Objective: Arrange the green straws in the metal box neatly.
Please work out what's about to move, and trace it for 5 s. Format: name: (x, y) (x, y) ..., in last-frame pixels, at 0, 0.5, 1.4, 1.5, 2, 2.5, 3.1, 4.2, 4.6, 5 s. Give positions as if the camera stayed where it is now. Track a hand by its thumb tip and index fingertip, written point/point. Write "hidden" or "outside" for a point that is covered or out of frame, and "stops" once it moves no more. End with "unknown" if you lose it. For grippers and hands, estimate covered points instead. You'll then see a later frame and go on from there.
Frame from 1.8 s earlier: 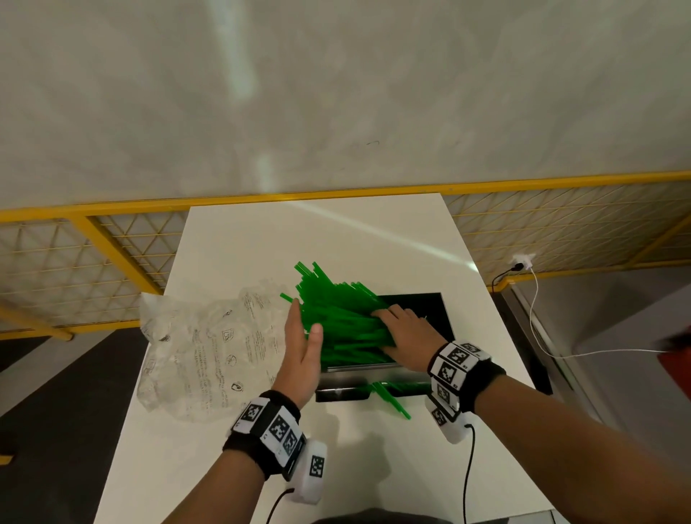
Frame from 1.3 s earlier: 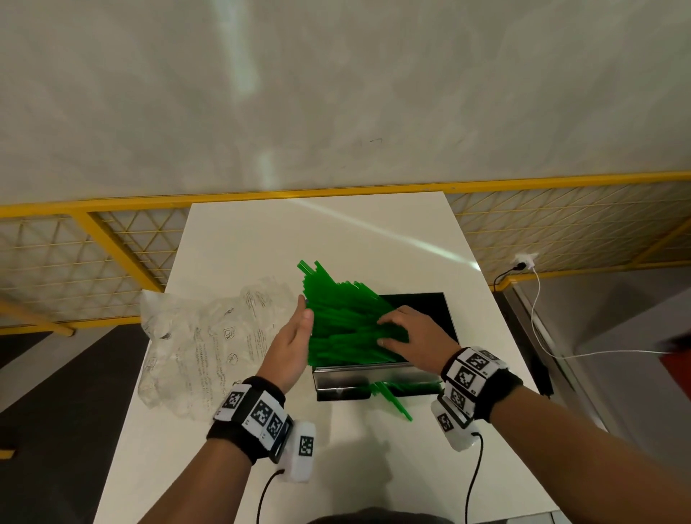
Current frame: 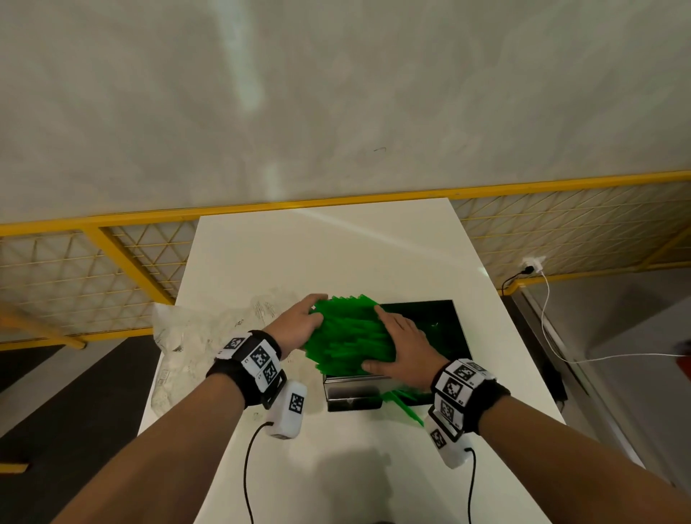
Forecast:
large bundle of green straws: (349, 336) (350, 335) (351, 336) (351, 335) (356, 334) (366, 335) (368, 330) (366, 325) stops
left hand: (317, 319)/(332, 299) (321, 317)/(323, 316) (319, 313)/(309, 295) (333, 321)/(313, 298) (323, 315)/(303, 290) (322, 327)/(298, 309) (339, 341)/(336, 341) (326, 334)/(334, 340) (335, 344)/(339, 348) (340, 344)/(322, 331)
right hand: (362, 363)/(376, 304) (361, 357)/(374, 308) (367, 352)/(369, 313) (370, 353)/(368, 315) (378, 358)/(369, 308) (398, 355)/(406, 332) (358, 375)/(361, 346) (354, 363)/(350, 339) (346, 372)/(343, 347) (345, 377)/(346, 342)

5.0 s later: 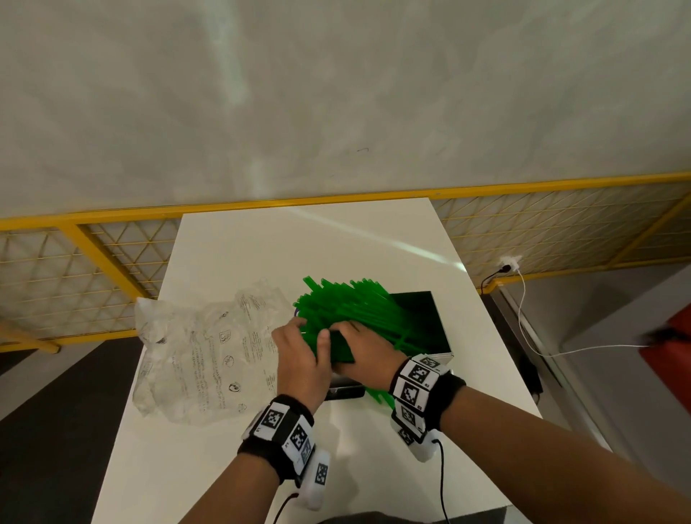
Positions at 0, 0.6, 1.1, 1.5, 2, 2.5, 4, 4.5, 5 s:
large bundle of green straws: (353, 311) (353, 324) (354, 322) (351, 322) (340, 326) (339, 323) (342, 324) (340, 323) (349, 324)
left hand: (323, 332)/(306, 321) (314, 345)/(294, 315) (333, 354)/(314, 324) (311, 316)/(302, 290) (312, 315)/(310, 295) (308, 320)/(308, 308) (304, 315)/(307, 316) (314, 330)/(308, 328) (301, 310)/(282, 288)
right hand: (328, 364)/(329, 331) (445, 346)/(410, 343) (397, 325)/(395, 317) (380, 337)/(383, 287) (360, 354)/(354, 304) (366, 343)/(353, 307) (365, 346)/(372, 300) (358, 348)/(368, 304) (386, 347)/(394, 314)

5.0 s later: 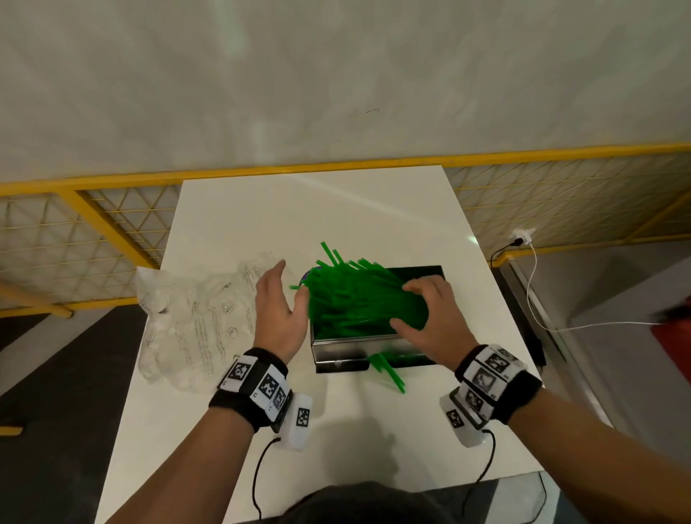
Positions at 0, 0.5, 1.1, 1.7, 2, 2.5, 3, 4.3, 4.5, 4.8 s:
large bundle of green straws: (355, 299) (379, 299) (376, 300) (379, 297) (374, 296) stops
left hand: (305, 284)/(285, 261) (363, 317)/(371, 284) (371, 323)/(369, 284) (373, 331)/(383, 324) (368, 332)/(376, 327) (368, 333)/(376, 327) (368, 338)/(373, 332) (367, 340)/(369, 337) stops
right hand: (393, 324)/(402, 290) (375, 368)/(386, 367) (384, 371)/(390, 368) (404, 388)/(411, 390) (393, 386)/(400, 363) (377, 368)/(388, 361) (382, 365)/(387, 364) (396, 380)/(401, 375) (401, 387)/(407, 377) (414, 401)/(416, 401)

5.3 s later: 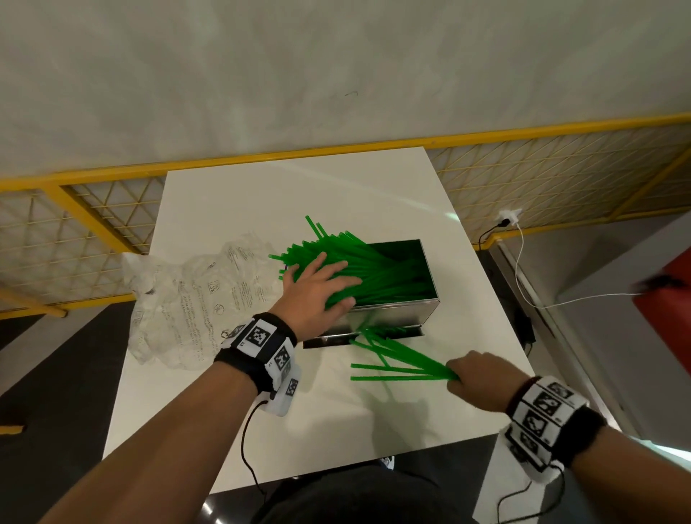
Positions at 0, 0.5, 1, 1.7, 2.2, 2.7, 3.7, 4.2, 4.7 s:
large bundle of green straws: (354, 269) (333, 270) (359, 277) (336, 269) (329, 268) (333, 269) (350, 268) stops
small bunch of green straws: (410, 363) (414, 309) (367, 256) hidden hidden hidden hidden hidden hidden
single green straw: hidden (377, 352) (377, 352) (377, 352) (377, 352) (377, 352) (373, 345) (393, 361) (369, 318)
left hand: (356, 298)/(361, 279) (410, 339)/(399, 273) (327, 263)/(335, 245) (280, 253)/(273, 245) (296, 254)/(264, 230) (304, 249)/(272, 227) (344, 292)/(344, 264) (337, 301)/(339, 274) (320, 264)/(313, 238)
right hand: (445, 376)/(450, 375) (438, 292)/(446, 288) (397, 253)/(396, 239) (373, 280)/(374, 262) (366, 290)/(356, 262) (371, 295)/(361, 250) (370, 342)/(381, 341) (386, 357)/(396, 362) (399, 310)/(399, 307)

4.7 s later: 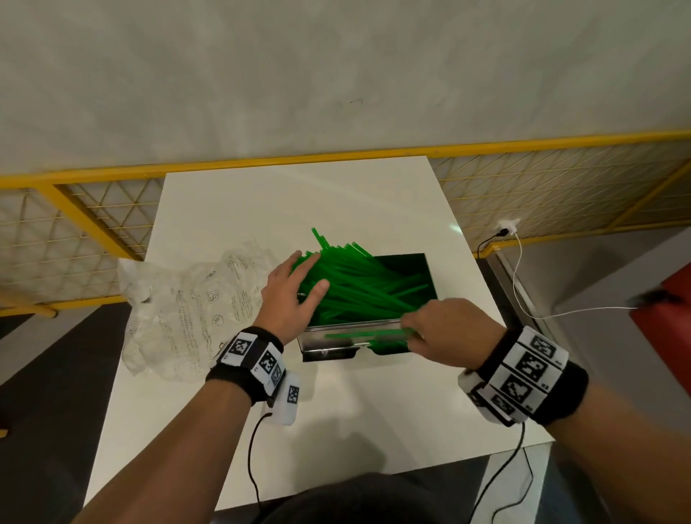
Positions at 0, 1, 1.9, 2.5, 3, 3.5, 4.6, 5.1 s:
large bundle of green straws: (355, 287) (334, 282) (329, 285) (324, 286) (335, 285) (331, 289) (334, 288) (342, 284)
left hand: (325, 279)/(317, 251) (297, 286)/(295, 267) (301, 275)/(291, 268) (287, 284)/(294, 284) (322, 283)/(294, 252) (301, 274)/(293, 263) (312, 281)/(298, 262) (298, 290)/(295, 283)
right hand: (405, 330)/(404, 325) (348, 306)/(359, 275) (343, 315)/(343, 279) (345, 312)/(334, 270) (351, 306)/(347, 270) (344, 318)/(351, 268) (354, 309)/(349, 260) (344, 325)/(342, 292)

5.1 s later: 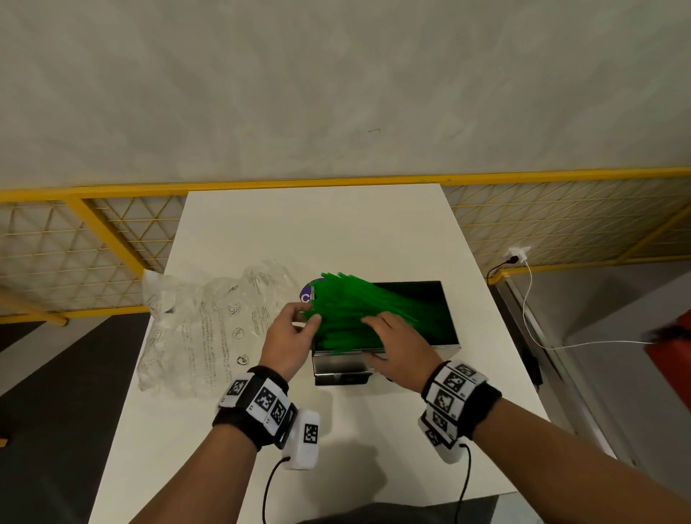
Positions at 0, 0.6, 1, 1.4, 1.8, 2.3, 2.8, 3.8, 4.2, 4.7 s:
left hand: (316, 313)/(313, 307) (314, 315)/(313, 300) (328, 327)/(319, 316) (319, 308)/(317, 304) (319, 308)/(303, 287) (316, 295)/(316, 295) (329, 302)/(311, 285) (352, 317)/(328, 290) (340, 304)/(323, 287) (343, 309)/(333, 279)
right hand: (360, 351)/(359, 317) (339, 350)/(352, 317) (335, 352)/(343, 318) (329, 347)/(339, 300) (323, 342)/(332, 306) (327, 344)/(333, 290) (413, 298)/(439, 269) (362, 342)/(366, 287) (369, 342)/(365, 290) (388, 328)/(390, 293)

